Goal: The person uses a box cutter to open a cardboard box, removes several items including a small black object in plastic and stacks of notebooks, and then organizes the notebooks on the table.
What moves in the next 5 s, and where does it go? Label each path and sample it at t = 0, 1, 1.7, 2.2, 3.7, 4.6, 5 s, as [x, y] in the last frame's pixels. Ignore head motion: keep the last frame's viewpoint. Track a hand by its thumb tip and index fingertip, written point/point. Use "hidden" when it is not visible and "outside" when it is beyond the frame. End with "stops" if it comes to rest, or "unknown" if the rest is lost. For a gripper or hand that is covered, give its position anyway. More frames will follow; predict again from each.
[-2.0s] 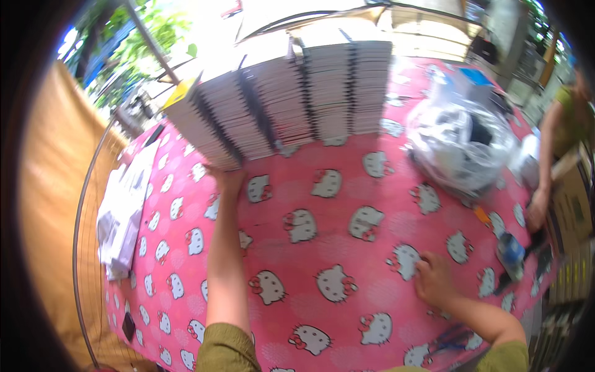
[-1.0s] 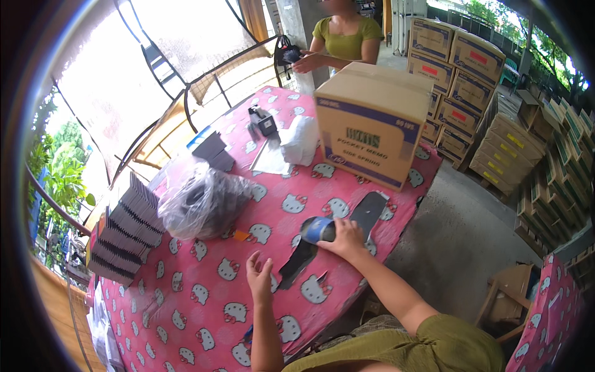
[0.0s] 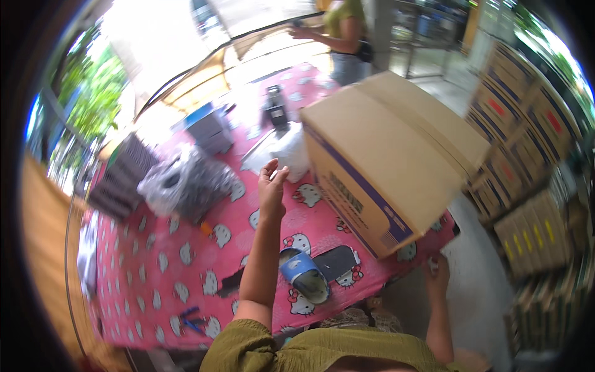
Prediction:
blue-handled cutting pliers: [190, 321] [171, 267] [455, 214] [457, 214] [470, 155] [424, 115] [419, 104]
cardboard box of notebooks: [389, 160] [389, 160] [389, 160] [396, 155] [416, 145] [424, 139] [431, 138]
left hand: [285, 169]/[275, 162] [171, 286]/[164, 279] [443, 212]/[451, 163] [435, 198]/[438, 181] [467, 170]/[464, 149] [468, 167]/[481, 162] [452, 173]/[461, 151]
right hand: [422, 265]/[431, 255] [372, 302]/[360, 284] [469, 216]/[476, 207] [472, 203]/[476, 194] [479, 142]/[476, 136] [427, 117]/[417, 113] [417, 104]/[404, 101]

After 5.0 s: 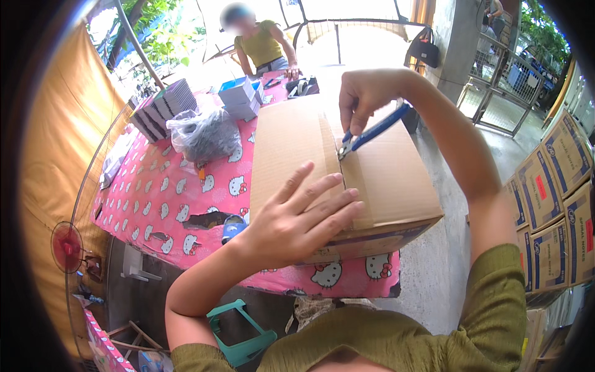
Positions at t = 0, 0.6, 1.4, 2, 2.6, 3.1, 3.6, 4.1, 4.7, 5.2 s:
blue-handled cutting pliers: [364, 137] [348, 73] [397, 93] [404, 101] [358, 88] [359, 89] [272, 26] [201, 221] [212, 240] [212, 240]
cardboard box of notebooks: [342, 177] [341, 159] [340, 177] [321, 177] [315, 177] [299, 183] [294, 200] [302, 191] [362, 181] [334, 197]
left hand: [334, 224]/[355, 204] [361, 237]/[343, 211] [267, 184]/[266, 167] [262, 128]/[261, 110] [362, 128]/[365, 116] [372, 130]/[371, 109] [274, 37]/[275, 41] [199, 208]/[200, 213] [194, 173]/[194, 159] [247, 192]/[264, 175]
right hand: [360, 136]/[349, 129] [350, 81]/[347, 88] [431, 111]/[431, 113] [406, 91]/[409, 86] [363, 86]/[357, 83] [365, 82]/[361, 80] [309, 15]/[308, 3] [354, 224]/[365, 189] [470, 214]/[475, 208] [376, 215]/[401, 210]

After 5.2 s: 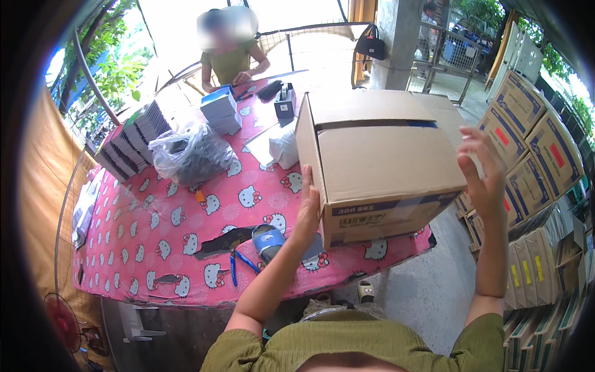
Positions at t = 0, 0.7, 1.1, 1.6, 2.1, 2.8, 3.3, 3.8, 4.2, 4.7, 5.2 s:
cardboard box of notebooks: [379, 167] [392, 178] [389, 163] [383, 153] [371, 159] [379, 155] [355, 157] [344, 175] [344, 175] [339, 152] [353, 142]
clear plastic sheets: hidden [375, 152] [375, 152] [375, 152] [375, 152] [370, 143] [361, 102] [126, 111] [136, 168] [185, 171] [227, 109]
left hand: [304, 180]/[305, 165] [309, 203]/[305, 174] [352, 227]/[310, 195] [348, 235]/[302, 200] [348, 234]/[304, 198] [352, 228]/[307, 189] [355, 245]/[304, 189] [215, 193]/[176, 175] [160, 208]/[158, 205] [189, 184]/[188, 179] [228, 123]/[230, 118]
right hand: [456, 148]/[460, 146] [503, 224]/[507, 231] [429, 231]/[434, 221] [414, 99]/[404, 82] [371, 94]/[366, 94] [381, 106]/[383, 93] [386, 43]/[380, 27] outside [168, 92]/[166, 59] [355, 230]/[330, 190] [355, 231]/[347, 207]

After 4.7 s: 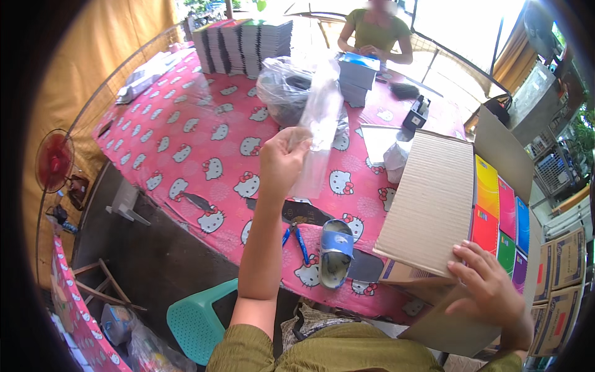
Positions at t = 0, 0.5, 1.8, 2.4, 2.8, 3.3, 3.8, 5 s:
blue slide sandal: [336, 252] [336, 252] [336, 252] [336, 252] [338, 259] [249, 210] [241, 199] [241, 199]
blue-handled cutting pliers: [295, 239] [295, 239] [295, 239] [295, 239] [295, 239] [295, 239] [326, 258] [385, 259]
clear plastic sheets: [318, 126] [389, 95] [390, 141] stops
white-wrapped bundle of black spiral coils: [397, 161] [397, 161] [394, 167] [266, 177] [269, 175] [273, 172] [277, 169] [357, 234]
left hand: [309, 139]/[309, 132] [374, 103]/[378, 100] [414, 162]/[412, 146] [227, 181]/[252, 164] unknown
right hand: [448, 310]/[457, 267] [435, 302]/[451, 284] [434, 301]/[444, 289] [443, 282]/[459, 273] [318, 285]/[345, 257] [254, 236]/[277, 202] [337, 263]/[343, 259] [367, 270]/[368, 269]

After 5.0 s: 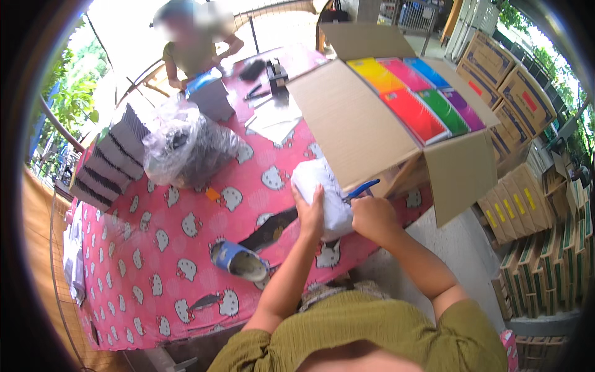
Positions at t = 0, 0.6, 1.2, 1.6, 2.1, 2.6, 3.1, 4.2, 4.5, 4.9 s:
blue-handled cutting pliers: [359, 192] [368, 230] hidden hidden hidden [372, 216] stops
white-wrapped bundle of black spiral coils: [323, 198] [324, 203] [322, 205] [323, 202] [312, 205] [308, 204] [300, 207] [296, 225] stops
left hand: [320, 186]/[296, 184] [322, 183]/[291, 176] [327, 201]/[293, 183] [321, 197]/[293, 179] [310, 203]/[286, 194] [314, 204]/[287, 189] [305, 199]/[279, 193] [319, 241]/[261, 214] [314, 238]/[262, 215] [312, 235]/[263, 212]
right hand: [357, 212]/[357, 210] [374, 229]/[373, 216] [326, 185]/[335, 178] [338, 179]/[343, 168] [331, 171]/[340, 157] [319, 184]/[323, 183] [317, 180]/[316, 187] [320, 220]/[317, 227] [325, 219]/[320, 224] [333, 217]/[325, 219]

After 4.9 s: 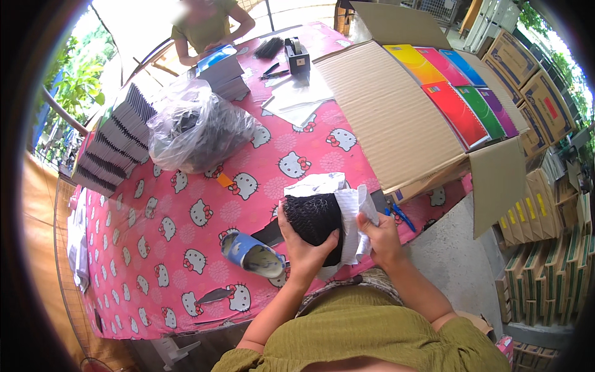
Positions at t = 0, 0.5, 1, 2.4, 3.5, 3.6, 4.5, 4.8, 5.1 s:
white-wrapped bundle of black spiral coils: [324, 221] [325, 213] [330, 201] [333, 201] [339, 198] [340, 198] [358, 191] stops
left hand: [336, 233]/[282, 205] [332, 223]/[280, 194] [339, 214]/[290, 183] [343, 219]/[292, 183] [344, 218]/[295, 187] [345, 219]/[295, 186] [370, 187]/[326, 149] [371, 186]/[328, 149] [363, 184]/[326, 148]
right hand: [360, 214]/[350, 215] [360, 200]/[352, 202] [355, 197]/[351, 195] [354, 218]/[345, 214] [358, 222]/[358, 209] [360, 225]/[359, 214] [363, 237]/[365, 221] [365, 234]/[367, 232] [373, 252]/[375, 249]

